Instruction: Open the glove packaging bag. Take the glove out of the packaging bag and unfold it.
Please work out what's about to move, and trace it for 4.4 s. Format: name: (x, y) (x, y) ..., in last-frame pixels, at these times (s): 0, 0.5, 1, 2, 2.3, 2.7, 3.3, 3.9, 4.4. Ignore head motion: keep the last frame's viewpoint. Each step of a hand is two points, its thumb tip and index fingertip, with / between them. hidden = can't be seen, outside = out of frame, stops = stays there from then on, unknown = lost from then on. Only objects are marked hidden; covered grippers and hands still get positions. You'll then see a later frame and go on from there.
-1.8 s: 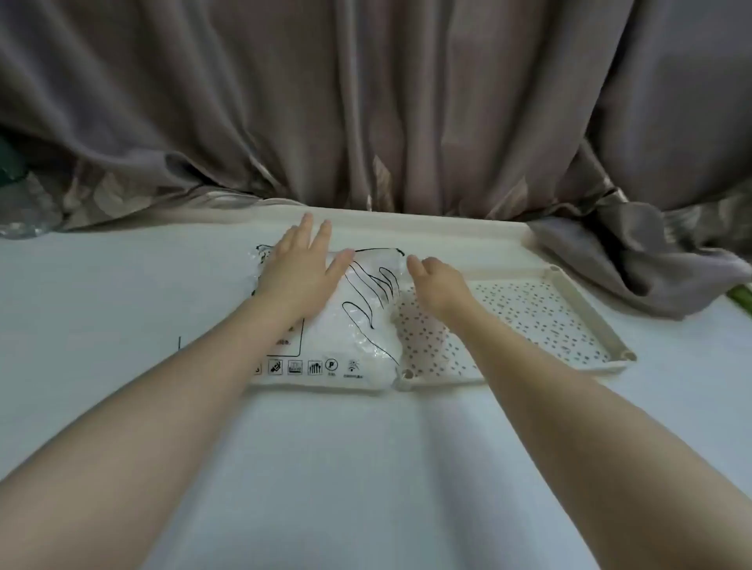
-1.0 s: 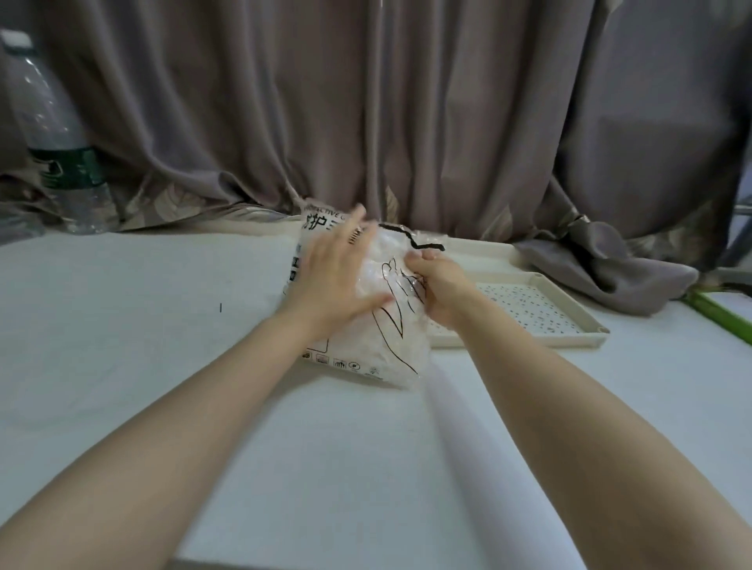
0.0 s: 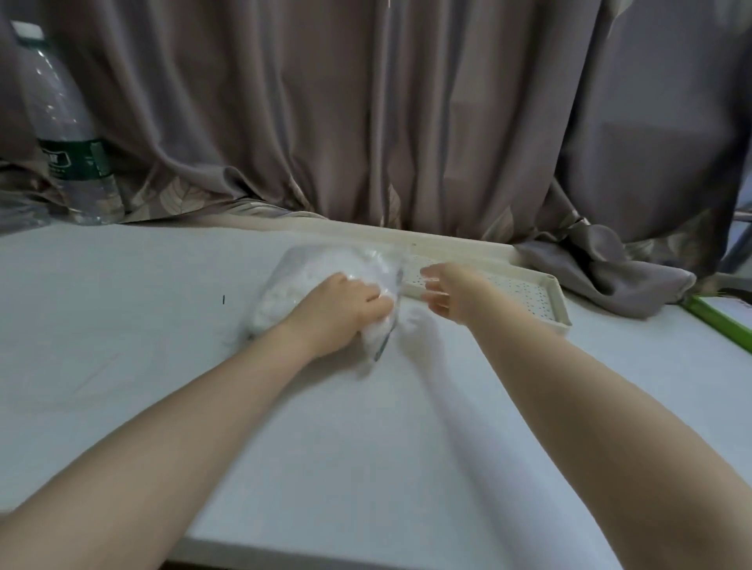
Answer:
clear plastic bag of gloves: (320, 288) (343, 335) (319, 322) (267, 314) (267, 314) (261, 315) (286, 313) (284, 312) (282, 306)
cream perforated tray: (493, 294) (493, 294) (493, 294) (476, 292) (482, 296) (494, 344) (530, 345) stops
left hand: (356, 305)/(375, 312) (372, 308)/(399, 311) (399, 310)/(395, 314) (414, 360)/(385, 347) (405, 376)/(380, 324) (409, 384)/(373, 323) (371, 301)/(393, 295) (355, 338)/(377, 309) (355, 323)/(360, 296)
right hand: (417, 273)/(416, 274) (407, 300)/(381, 277) (440, 327)/(428, 337) (434, 304)/(433, 280) (449, 312)/(446, 285) (498, 367)/(489, 377) (449, 310)/(419, 301) (380, 330)/(375, 327) (438, 284)/(429, 283)

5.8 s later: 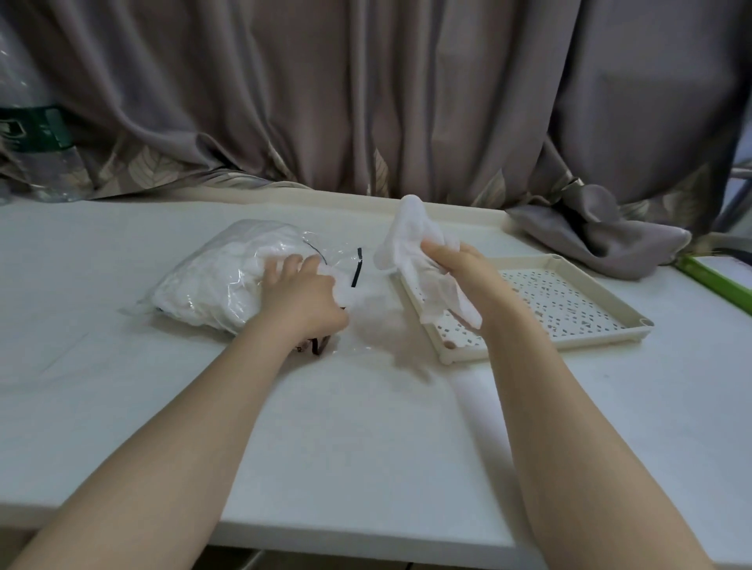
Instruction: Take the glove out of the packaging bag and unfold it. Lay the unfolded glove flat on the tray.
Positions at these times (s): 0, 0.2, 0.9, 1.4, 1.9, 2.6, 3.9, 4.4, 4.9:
white disposable glove: (421, 261) (429, 277) (473, 321) (528, 309) (547, 323) (498, 330) (518, 334) (516, 335) (520, 342)
left hand: (336, 307)/(338, 282) (405, 212)/(403, 240) (439, 234)/(437, 220) (517, 221)/(512, 239) (460, 304)/(483, 312) (427, 282)/(430, 271) (513, 356)/(475, 298) (513, 365)/(471, 299) (521, 378)/(487, 303)
right hand: (422, 246)/(411, 251) (421, 254)/(406, 251) (489, 238)/(455, 238) (488, 212)/(487, 240) (572, 299)/(565, 301) (534, 307)/(543, 334) (565, 338)/(549, 295) (528, 361)/(567, 368) (581, 330)/(571, 334)

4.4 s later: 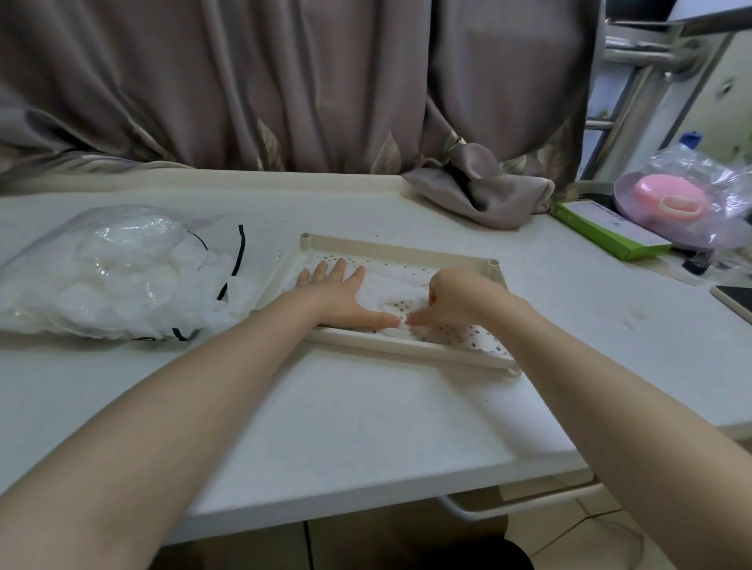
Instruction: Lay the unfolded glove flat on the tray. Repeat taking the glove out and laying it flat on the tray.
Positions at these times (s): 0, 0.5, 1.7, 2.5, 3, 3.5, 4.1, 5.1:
white disposable glove: hidden hidden hidden (224, 242) (317, 233) (391, 245) (365, 252) (424, 216)
left hand: (396, 322)/(361, 265) (402, 333)/(374, 267) (267, 255)/(276, 267) (225, 288)/(201, 306) (250, 260)/(255, 225) (369, 256)/(383, 260) (321, 209)/(333, 211) (361, 174)/(364, 178)
right hand: (409, 316)/(443, 317) (451, 281)/(445, 285) (303, 244)/(286, 242) (280, 198)/(271, 206) (379, 178)/(391, 159) (416, 182)/(411, 157) (477, 252)/(465, 250) (473, 200)/(467, 202)

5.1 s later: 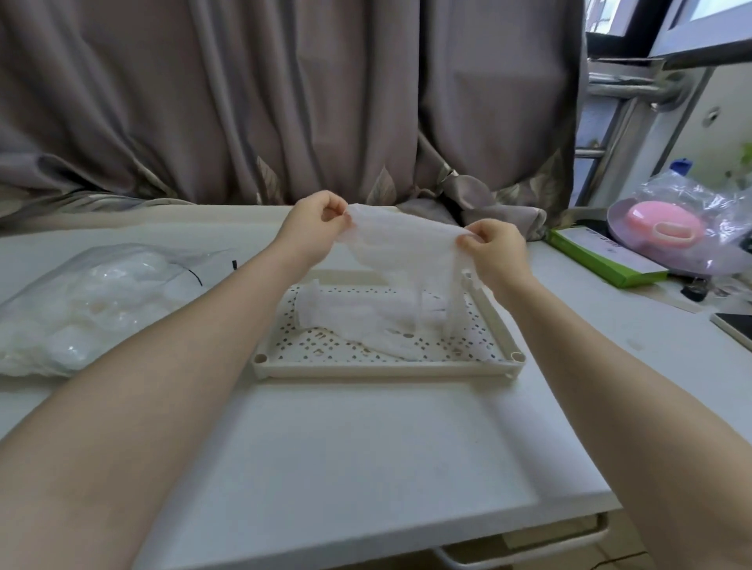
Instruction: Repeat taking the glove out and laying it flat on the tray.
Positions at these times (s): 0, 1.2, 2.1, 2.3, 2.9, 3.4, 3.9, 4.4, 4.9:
white disposable glove: (409, 253) (380, 318) (367, 327) stops
white disposable glove: hidden hidden hidden hidden hidden (225, 272) (299, 284) (372, 270) (449, 267)
left hand: (350, 211)/(351, 216) (326, 275)/(319, 253) (219, 291)/(219, 275) (173, 326)/(194, 312) (172, 322)/(156, 252) (179, 331)/(178, 296) (305, 299)/(311, 315) (298, 257)/(306, 266) (344, 228)/(354, 225)
right hand: (461, 234)/(455, 235) (414, 279)/(419, 267) (253, 294)/(250, 279) (203, 301)/(191, 302) (177, 324)/(185, 324) (277, 229)/(246, 237) (336, 209)/(294, 218) (448, 229)/(446, 243) (462, 209)/(462, 183)

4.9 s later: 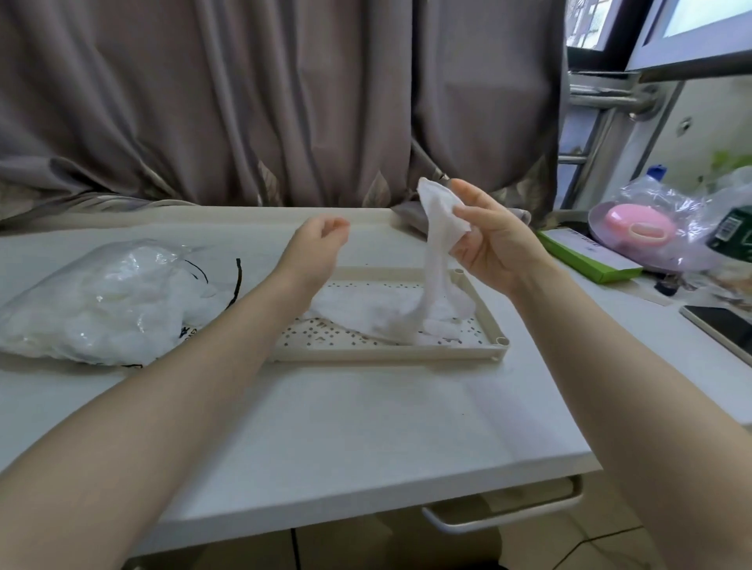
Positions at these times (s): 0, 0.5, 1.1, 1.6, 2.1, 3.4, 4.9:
white disposable glove: (438, 259) (413, 271) (391, 294) (381, 309) (371, 306) (359, 315) (359, 315)
left hand: (344, 224)/(352, 222) (386, 217)/(400, 219) (334, 247)/(353, 234) (327, 286)/(343, 277) (330, 274)/(327, 288) (295, 273)/(298, 260) (170, 303)/(178, 292)
right hand: (449, 207)/(449, 184) (401, 222)/(379, 226) (414, 282)/(400, 280) (421, 289)/(419, 296) (411, 314)/(404, 282) (340, 279)/(343, 277) (279, 230)/(266, 238)

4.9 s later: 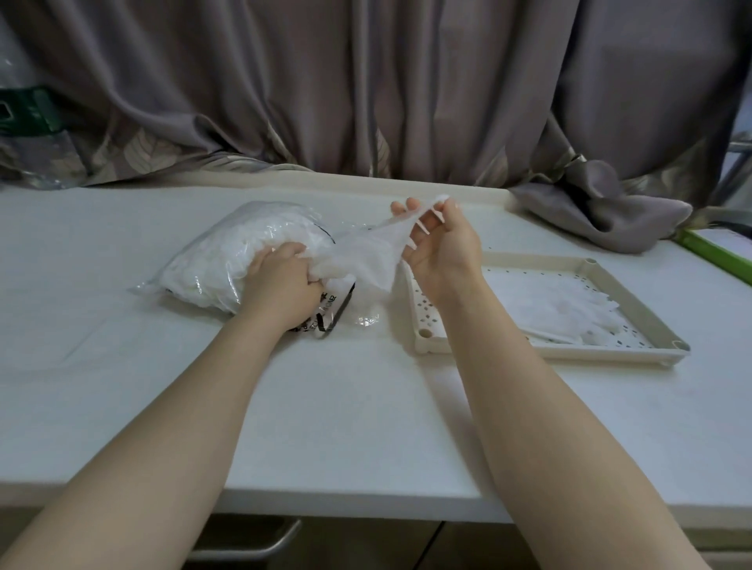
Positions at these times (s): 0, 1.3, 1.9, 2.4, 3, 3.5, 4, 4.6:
white disposable glove: (370, 249) (554, 294) (643, 250) (549, 295) (537, 303) stops
left hand: (316, 268)/(317, 257) (539, 197)/(517, 236) (585, 134)/(580, 173) (461, 239)/(461, 261) (519, 279)/(515, 276) (482, 252)/(482, 245) (341, 261)/(352, 246) (351, 273)/(337, 283)
right hand: (438, 202)/(431, 208) (577, 215)/(563, 223) (609, 242)/(607, 255) (587, 270)/(581, 280) (519, 318)/(523, 270) (512, 242)/(503, 264) (356, 289)/(374, 297) (401, 239)/(400, 247)

